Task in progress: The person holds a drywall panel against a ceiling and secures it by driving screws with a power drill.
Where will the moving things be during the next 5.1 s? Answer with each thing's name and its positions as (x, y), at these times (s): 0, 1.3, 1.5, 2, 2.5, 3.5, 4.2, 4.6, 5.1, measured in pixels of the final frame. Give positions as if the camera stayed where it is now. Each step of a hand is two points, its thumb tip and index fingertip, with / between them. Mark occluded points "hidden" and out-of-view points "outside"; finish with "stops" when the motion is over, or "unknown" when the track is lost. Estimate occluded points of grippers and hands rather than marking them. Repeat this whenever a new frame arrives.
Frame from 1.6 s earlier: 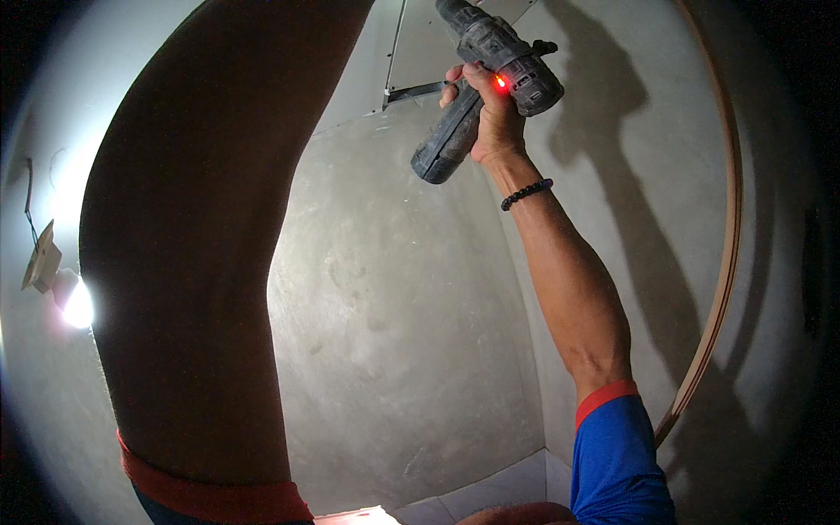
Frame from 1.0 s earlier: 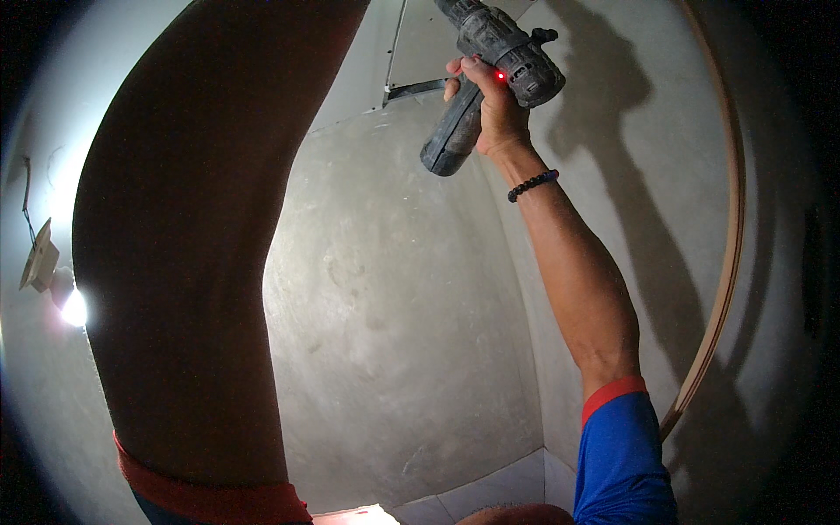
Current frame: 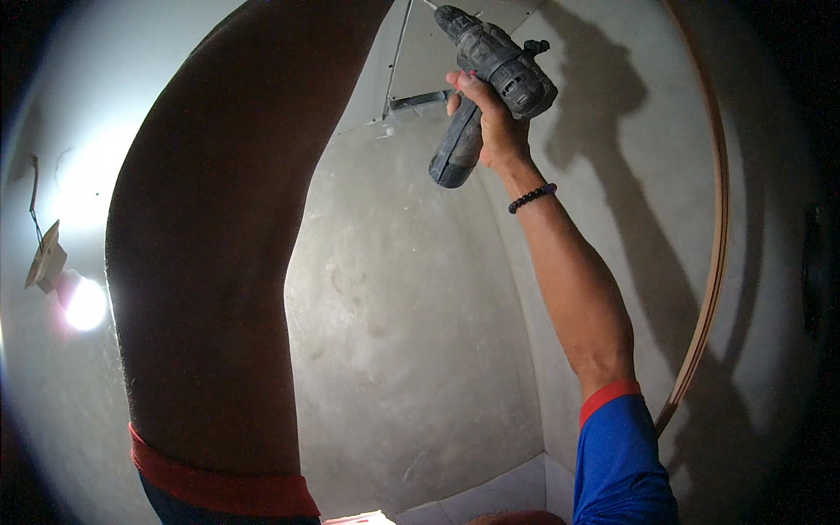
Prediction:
dusty black cordless drill: (496, 68) (580, 260) (577, 239) (590, 221) (579, 191) (608, 214) (687, 320) (712, 350) (726, 255)
black drywall screw: hidden hidden hidden hidden hidden (553, 205) (607, 235) (643, 239) (708, 172)
handful of black screws: hidden (528, 459) (545, 462) (542, 329) (512, 253) hidden hidden hidden hidden
left hand: outside (534, 442)/(535, 442) (552, 449)/(563, 443) (547, 322)/(550, 318) (516, 239)/(537, 229) (553, 198)/(570, 200) (602, 234)/(610, 240) (642, 237)/(646, 242) (693, 171)/(707, 175)
right hand: (464, 80)/(464, 77) (568, 290)/(549, 273) (567, 269)/(551, 263) (550, 255)/(584, 226) (523, 221)/(573, 231) (572, 218)/(641, 209) (649, 344)/(708, 293) (670, 370)/(722, 322) (698, 268)/(713, 268)

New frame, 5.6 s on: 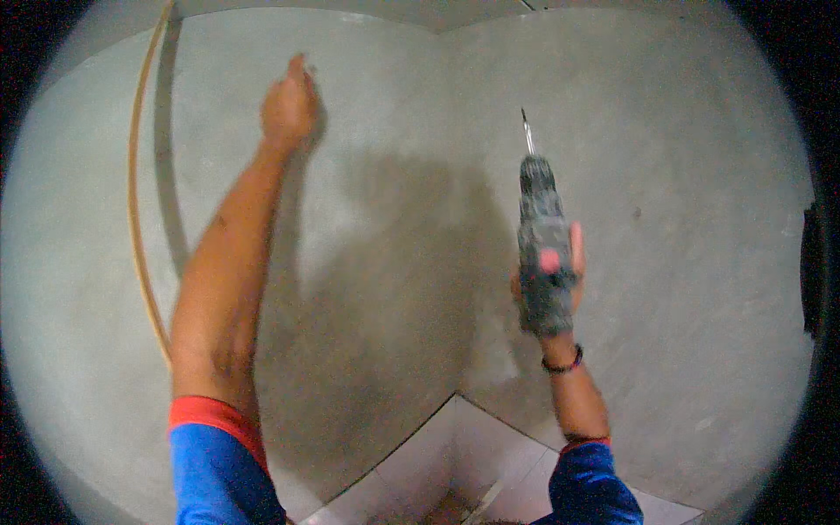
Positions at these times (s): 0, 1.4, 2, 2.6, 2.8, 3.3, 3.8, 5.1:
dusty black cordless drill: (545, 252) (535, 41) (530, 33) (539, 34) (542, 33) (553, 34) (536, 52) (606, 135)
black drywall screw: (524, 115) outside hidden hidden hidden hidden hidden hidden
left hand: (301, 81)/(297, 65) outside outside outside outside outside outside (469, 98)/(474, 112)
right hand: (525, 259)/(557, 224) (562, 43)/(522, 11) (553, 34)/(518, 2) (562, 34)/(526, 3) (565, 38)/(527, 3) (575, 34)/(537, 1) (561, 69)/(533, 18) (613, 160)/(592, 120)

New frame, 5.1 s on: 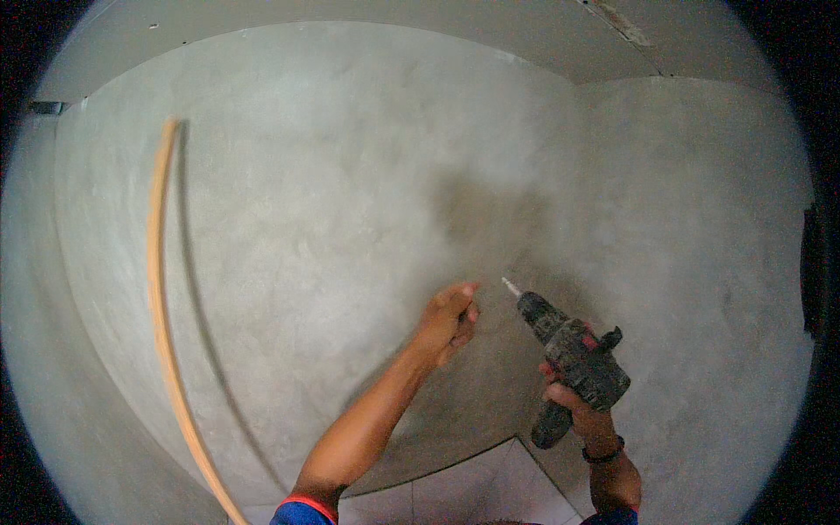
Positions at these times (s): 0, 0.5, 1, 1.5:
dusty black cordless drill: (575, 357) (577, 357) (605, 349) (592, 339)
black drywall screw: hidden (483, 309) (498, 289) (497, 286)
left hand: (466, 286)/(474, 294) (476, 300)/(482, 302) (489, 282)/(492, 284) (496, 286)/(497, 284)
right hand: (552, 390)/(579, 330) (554, 390)/(565, 339) (601, 387)/(592, 333) (576, 386)/(579, 317)

